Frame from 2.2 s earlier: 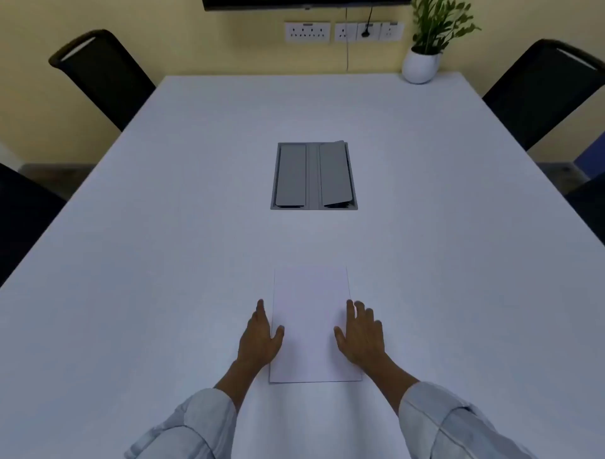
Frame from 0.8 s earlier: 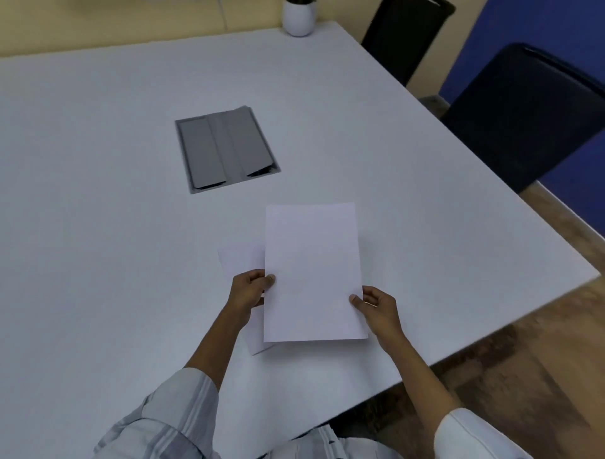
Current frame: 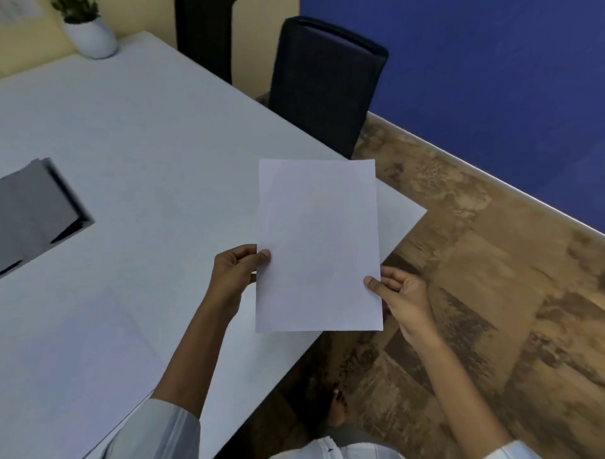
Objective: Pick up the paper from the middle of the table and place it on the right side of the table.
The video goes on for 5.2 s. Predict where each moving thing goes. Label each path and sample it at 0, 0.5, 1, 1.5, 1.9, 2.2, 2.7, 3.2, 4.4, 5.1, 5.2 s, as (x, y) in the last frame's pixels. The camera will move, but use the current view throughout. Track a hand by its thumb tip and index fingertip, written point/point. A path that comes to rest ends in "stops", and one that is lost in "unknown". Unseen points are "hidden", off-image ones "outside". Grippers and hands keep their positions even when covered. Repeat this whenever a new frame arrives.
white paper sheet: (318, 245) (429, 155) (448, 76) (419, 17) (366, 2) outside outside outside (158, 90) stops
left hand: (267, 254)/(272, 251) (382, 161)/(387, 160) (412, 79)/(415, 80) (399, 23)/(399, 25) (357, 5)/(358, 3) outside outside outside (170, 84)/(169, 88) (175, 73)/(168, 86) (175, 73)/(168, 86)
right hand: (365, 280)/(367, 270) (473, 188)/(475, 181) (492, 91)/(488, 87) (458, 15)/(454, 13) outside outside outside outside (160, 63)/(150, 69) (166, 61)/(150, 67) (166, 58)/(150, 64)

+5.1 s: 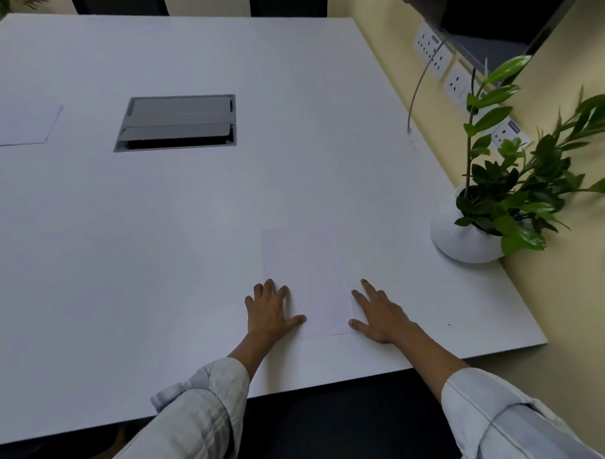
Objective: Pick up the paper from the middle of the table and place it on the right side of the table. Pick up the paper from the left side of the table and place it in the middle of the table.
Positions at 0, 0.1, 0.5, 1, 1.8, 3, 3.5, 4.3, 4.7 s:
white paper sheet: (24, 125) (24, 125) (24, 125) (24, 125) (24, 125) (24, 125) (24, 125) (24, 125) (12, 134)
left hand: (304, 318)/(283, 294) (304, 318)/(283, 293) (286, 302)/(259, 275) (2, 283)/outside outside outside outside outside outside
right hand: (351, 320)/(356, 289) (355, 322)/(360, 290) (366, 325)/(372, 287) (247, 334)/(263, 275) outside outside outside outside outside

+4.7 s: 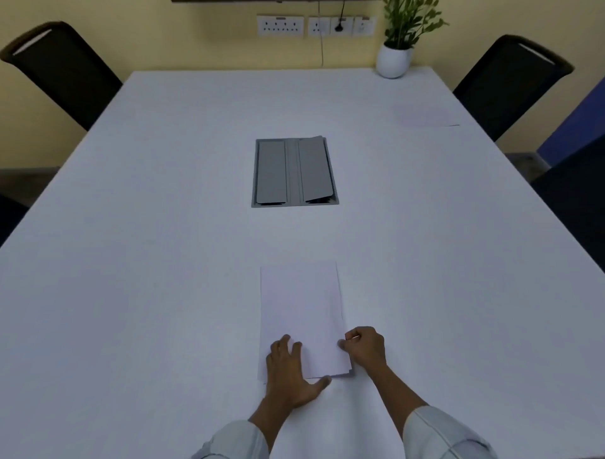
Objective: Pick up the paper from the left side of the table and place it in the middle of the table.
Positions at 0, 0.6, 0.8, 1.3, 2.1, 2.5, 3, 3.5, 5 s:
white paper sheet: (302, 319) (313, 314) (335, 316) (452, 345) outside outside outside (522, 188) (463, 229)
left hand: (329, 377)/(299, 341) (310, 345)/(268, 330) (324, 345)/(294, 341) (451, 401)/(447, 391) outside outside outside (581, 202)/(577, 212) (522, 241)/(505, 243)
right hand: (340, 345)/(345, 342) (356, 339)/(361, 341) (394, 345)/(402, 348) (552, 379)/(546, 372) outside outside outside (577, 158)/(562, 156) (509, 201)/(490, 199)

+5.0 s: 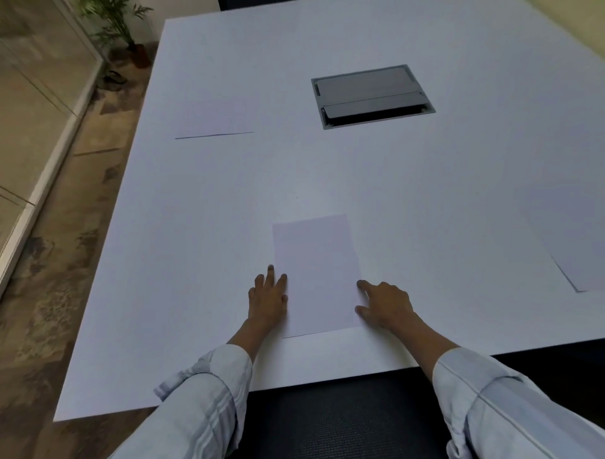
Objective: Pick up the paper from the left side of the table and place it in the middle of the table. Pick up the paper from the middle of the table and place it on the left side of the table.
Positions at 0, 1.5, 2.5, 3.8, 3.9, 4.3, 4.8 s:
left hand: (283, 295)/(281, 275) outside outside (179, 75)/(194, 76) (184, 80)/(197, 82) (191, 87)/(202, 88) (186, 90)/(201, 87)
right hand: (357, 306)/(363, 285) (139, 295)/(152, 248) (72, 167)/(98, 152) (183, 113)/(199, 114) (178, 110)/(196, 113) (171, 95)/(188, 100) (173, 98)/(188, 104)

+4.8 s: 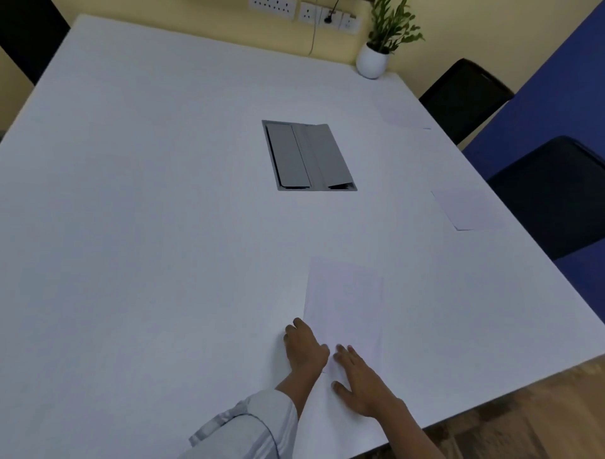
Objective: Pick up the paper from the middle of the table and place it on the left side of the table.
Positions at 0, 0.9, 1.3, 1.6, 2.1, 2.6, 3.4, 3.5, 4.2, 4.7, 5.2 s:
white paper sheet: (343, 315) (357, 301) (352, 296) (353, 300) (354, 301) (356, 299) (351, 280) (342, 282) (10, 262) hidden hidden
left hand: (327, 345)/(302, 328) (337, 332)/(322, 310) (331, 338)/(318, 307) (330, 340)/(321, 309) (335, 344)/(324, 319) (339, 344)/(324, 315) (349, 305)/(328, 300) (328, 307)/(319, 300) outside unknown
right hand: (333, 379)/(335, 348) (329, 338)/(345, 323) (348, 331)/(371, 318) (378, 340)/(403, 337) (384, 337)/(401, 334) (397, 336)/(404, 332) (401, 331)/(405, 331) (395, 338)/(399, 337) (109, 315)/(130, 326) outside unknown

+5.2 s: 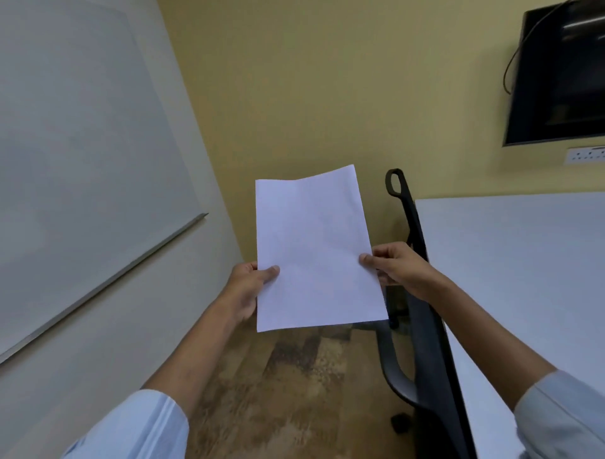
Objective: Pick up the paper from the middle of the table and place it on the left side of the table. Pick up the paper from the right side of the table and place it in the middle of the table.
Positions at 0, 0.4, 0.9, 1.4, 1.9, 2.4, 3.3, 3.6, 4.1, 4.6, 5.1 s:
white paper sheet: (315, 251) (305, 214) (350, 182) (411, 158) (464, 177) (459, 220) (461, 237) (461, 237) (461, 237) hidden hidden
left hand: (278, 268)/(280, 268) (276, 221)/(278, 222) (322, 182)/(325, 184) (383, 153)/(383, 153) (437, 167)/(436, 163) (443, 203)/(445, 199) (437, 224)/(455, 221) (437, 225)/(455, 221) (457, 208)/(475, 203) (486, 216)/(527, 209) (528, 304)/(603, 302)
right hand: (361, 257)/(357, 267) (329, 217)/(331, 226) (358, 182)/(358, 187) (410, 161)/(412, 166) (452, 177)/(457, 178) (455, 214)/(458, 215) (438, 234)/(451, 233) (439, 234)/(452, 234) (461, 218)/(479, 220) (476, 233)/(507, 237) (475, 306)/(519, 333)

